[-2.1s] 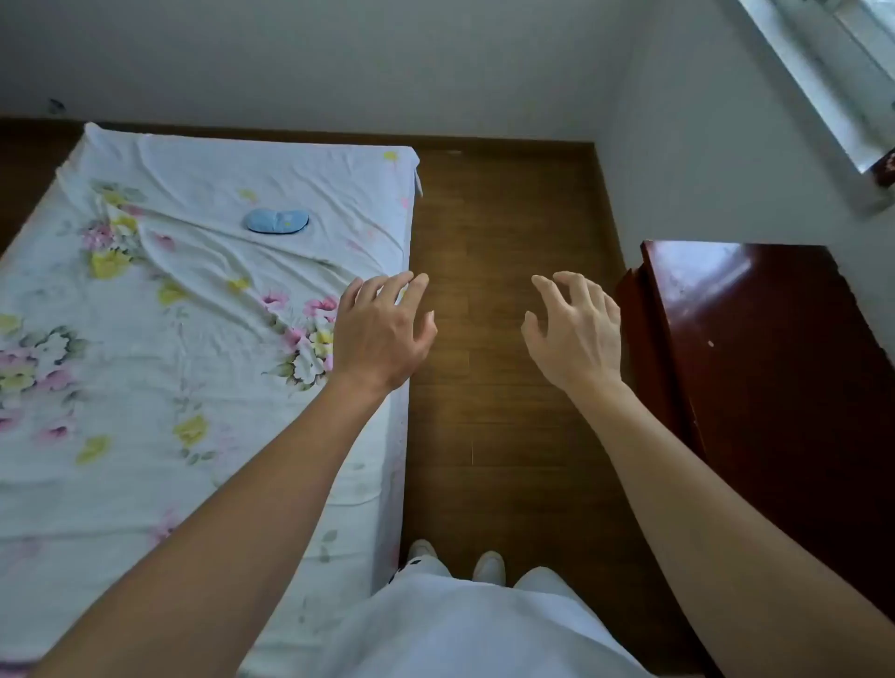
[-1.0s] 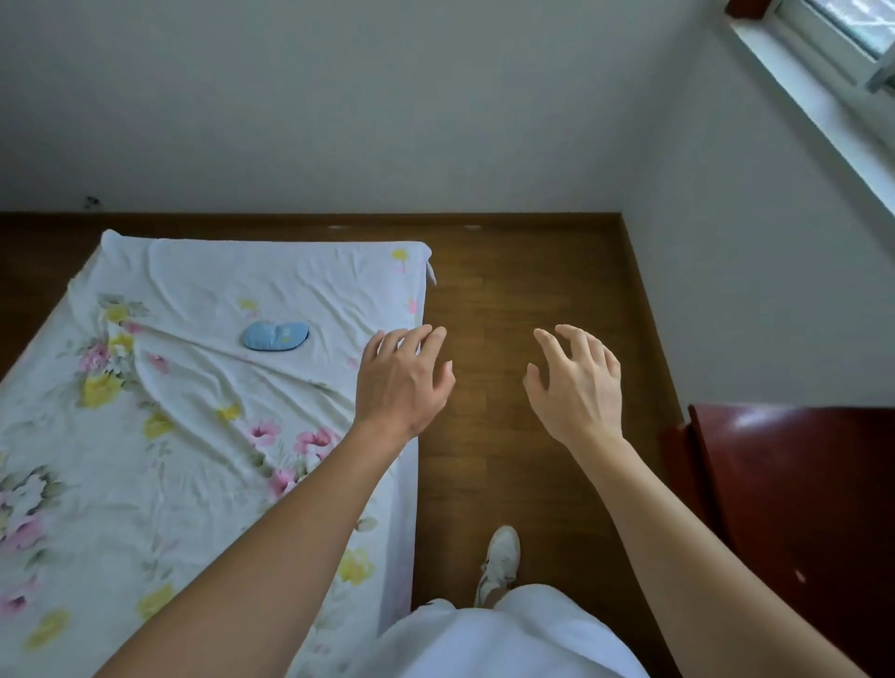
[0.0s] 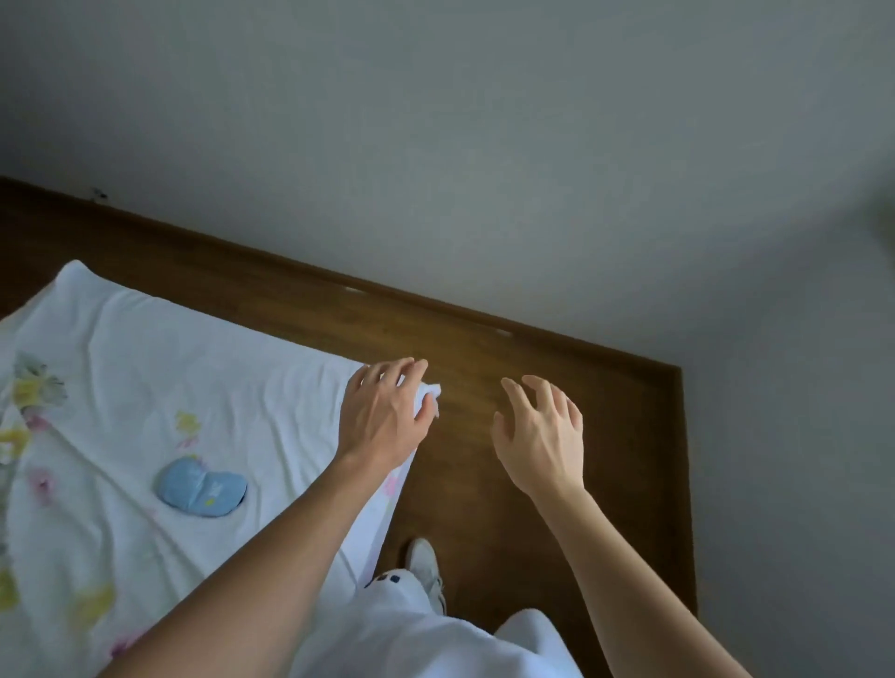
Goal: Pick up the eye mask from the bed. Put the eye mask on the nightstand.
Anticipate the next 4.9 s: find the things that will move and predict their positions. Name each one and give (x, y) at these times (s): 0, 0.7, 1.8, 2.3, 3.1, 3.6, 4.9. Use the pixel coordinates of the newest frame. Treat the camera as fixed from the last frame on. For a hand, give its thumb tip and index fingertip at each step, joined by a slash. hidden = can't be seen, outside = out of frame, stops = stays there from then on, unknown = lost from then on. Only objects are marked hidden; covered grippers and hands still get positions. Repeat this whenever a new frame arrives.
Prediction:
blue eye mask with black lining: (200, 489) (200, 489) (200, 489) (192, 496) (206, 459) (175, 363) (203, 294)
left hand: (428, 402)/(417, 373) (286, 307)/(264, 301) (230, 479)/(202, 487) (257, 521)/(219, 531) (199, 474)/(158, 494) (195, 348)/(200, 359) (204, 257)/(194, 275)
right hand: (498, 417)/(509, 385) (337, 281)/(329, 265) (236, 425)/(210, 426) (242, 500)/(205, 507) (193, 442)/(180, 452) (117, 324)/(114, 341) (205, 228)/(166, 221)

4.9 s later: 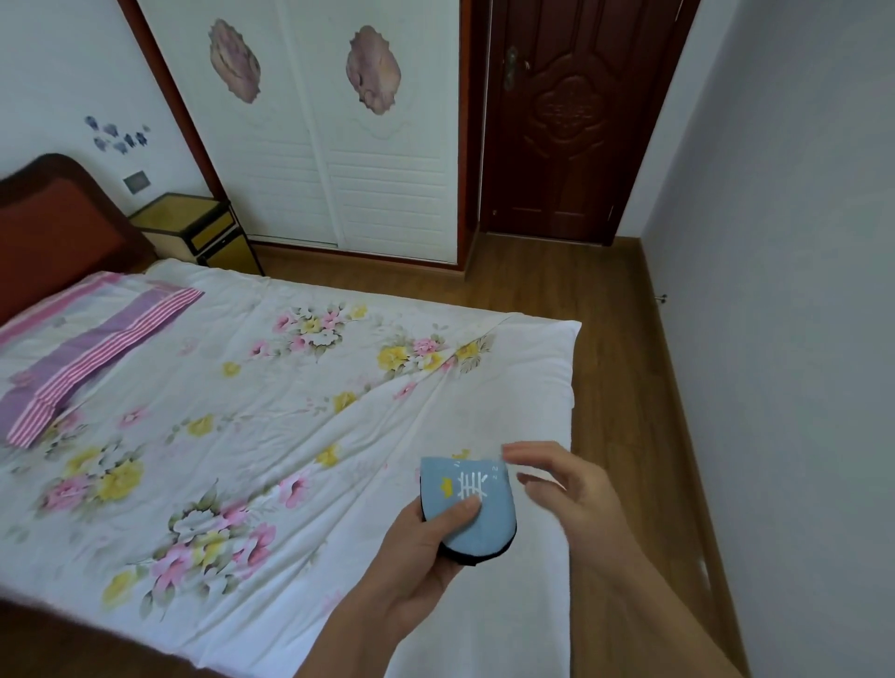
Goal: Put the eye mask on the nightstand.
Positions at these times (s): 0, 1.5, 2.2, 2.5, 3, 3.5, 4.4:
blue eye mask with black lining: (467, 506) (813, 638) outside (882, 435) (743, 266) (698, 210) (613, 147)
left hand: (482, 509)/(481, 491) (814, 646)/(772, 615) outside (886, 440)/(841, 437) (745, 271)/(725, 277) (702, 212)/(689, 221) (616, 145)/(608, 156)
right hand: (529, 488)/(502, 460) (857, 660)/(801, 636) outside outside/(870, 441) (766, 276)/(749, 287) (717, 218)/(705, 230) (626, 148)/(622, 153)

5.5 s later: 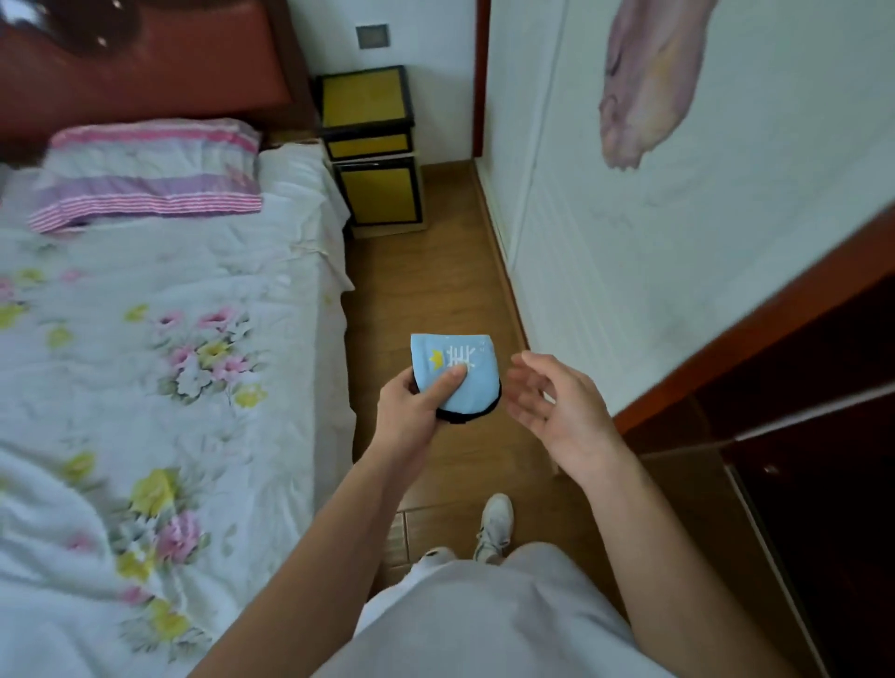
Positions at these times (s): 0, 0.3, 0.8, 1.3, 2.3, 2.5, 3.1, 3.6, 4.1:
blue eye mask with black lining: (456, 375) (441, 275) (368, 160) (313, 52) outside outside (343, 63) (355, 103) (352, 94)
left hand: (464, 373)/(457, 369) (448, 265)/(439, 271) (371, 151)/(370, 161) (313, 43)/(316, 50) outside outside (341, 62)/(340, 67) (351, 102)/(344, 106) (361, 106)/(358, 96)
right hand: (518, 359)/(511, 362) (484, 250)/(477, 257) (403, 145)/(403, 158) (348, 45)/(349, 58) outside outside (365, 53)/(363, 51) (373, 112)/(380, 109) (376, 118)/(382, 112)

